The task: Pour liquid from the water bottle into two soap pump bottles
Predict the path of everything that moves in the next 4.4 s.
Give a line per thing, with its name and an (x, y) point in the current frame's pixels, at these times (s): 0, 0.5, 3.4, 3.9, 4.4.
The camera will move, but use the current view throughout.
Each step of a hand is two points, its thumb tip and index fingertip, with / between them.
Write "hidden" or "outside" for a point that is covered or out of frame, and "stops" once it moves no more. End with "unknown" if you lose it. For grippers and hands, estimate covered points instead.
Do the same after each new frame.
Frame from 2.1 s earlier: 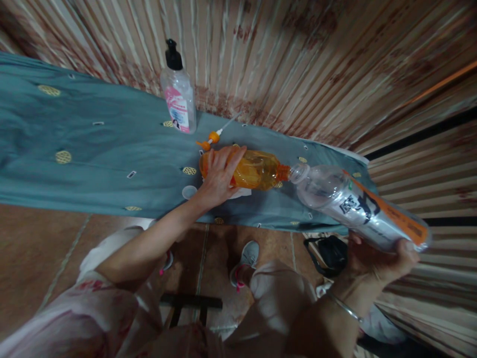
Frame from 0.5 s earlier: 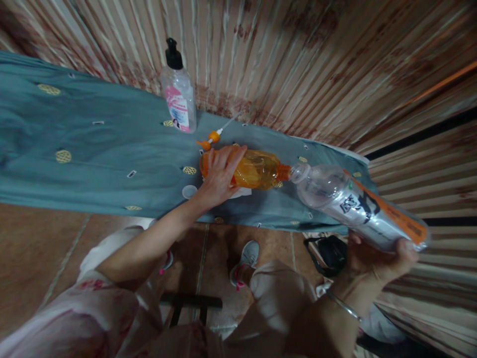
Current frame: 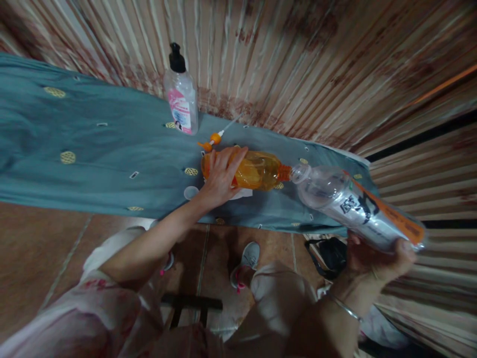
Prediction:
clear plastic water bottle with orange label: (355, 204) (343, 199) (276, 154) (264, 156) (245, 161)
orange translucent soap bottle: (248, 169) (245, 165) hidden (209, 147) (206, 152)
right hand: (395, 242)/(397, 218) (381, 231)/(380, 214) (287, 178)/(263, 170) (276, 180)/(251, 175) (260, 182)/(235, 183)

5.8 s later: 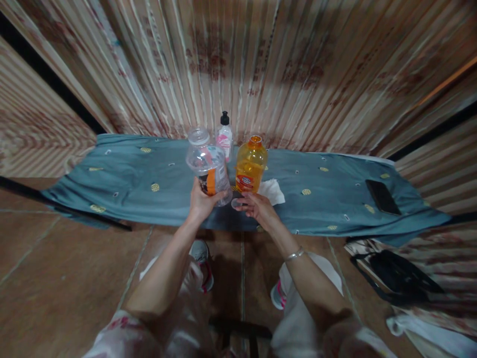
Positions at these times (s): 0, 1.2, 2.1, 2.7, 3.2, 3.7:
white paper tissue: (271, 193) (271, 193) (271, 193) (271, 193) (265, 186) (271, 171)
right hand: (244, 191)/(241, 194) (263, 190)/(264, 190) (270, 186)/(268, 186) (271, 191)/(278, 182) (266, 191)/(272, 186) (275, 181)/(274, 188)

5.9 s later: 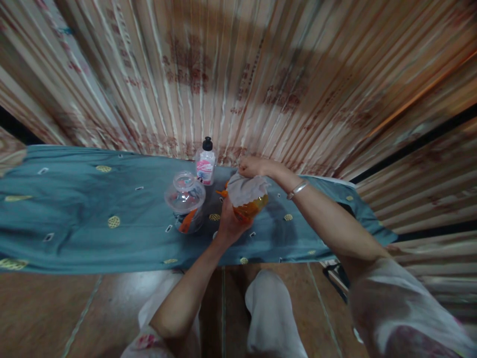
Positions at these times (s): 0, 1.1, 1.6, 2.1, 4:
orange translucent soap bottle: (248, 204) hidden hidden (246, 199) (233, 198)
white paper tissue: (246, 189) (260, 197) (249, 187) (240, 177) (260, 226)
orange pump head with tube: (224, 193) (224, 193) (224, 193) (224, 193) (253, 179)
right hand: (240, 173)/(242, 177) (262, 211)/(267, 192) unknown

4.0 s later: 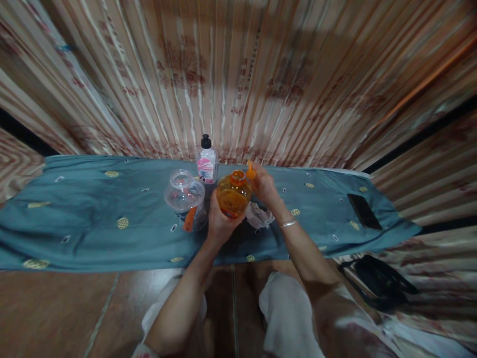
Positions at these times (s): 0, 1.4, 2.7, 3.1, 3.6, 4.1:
orange translucent soap bottle: (234, 195) (243, 202) (248, 202) stops
orange pump head with tube: (251, 173) outside (267, 206) (263, 205) (258, 202) (253, 211)
left hand: (243, 213)/(221, 187) (248, 219)/(228, 192) (250, 220)/(232, 193) stops
right hand: (247, 175)/(245, 167) outside/(466, 172) (259, 196)/(265, 185) (258, 195)/(261, 186) (256, 200)/(259, 185) (260, 200)/(261, 186)

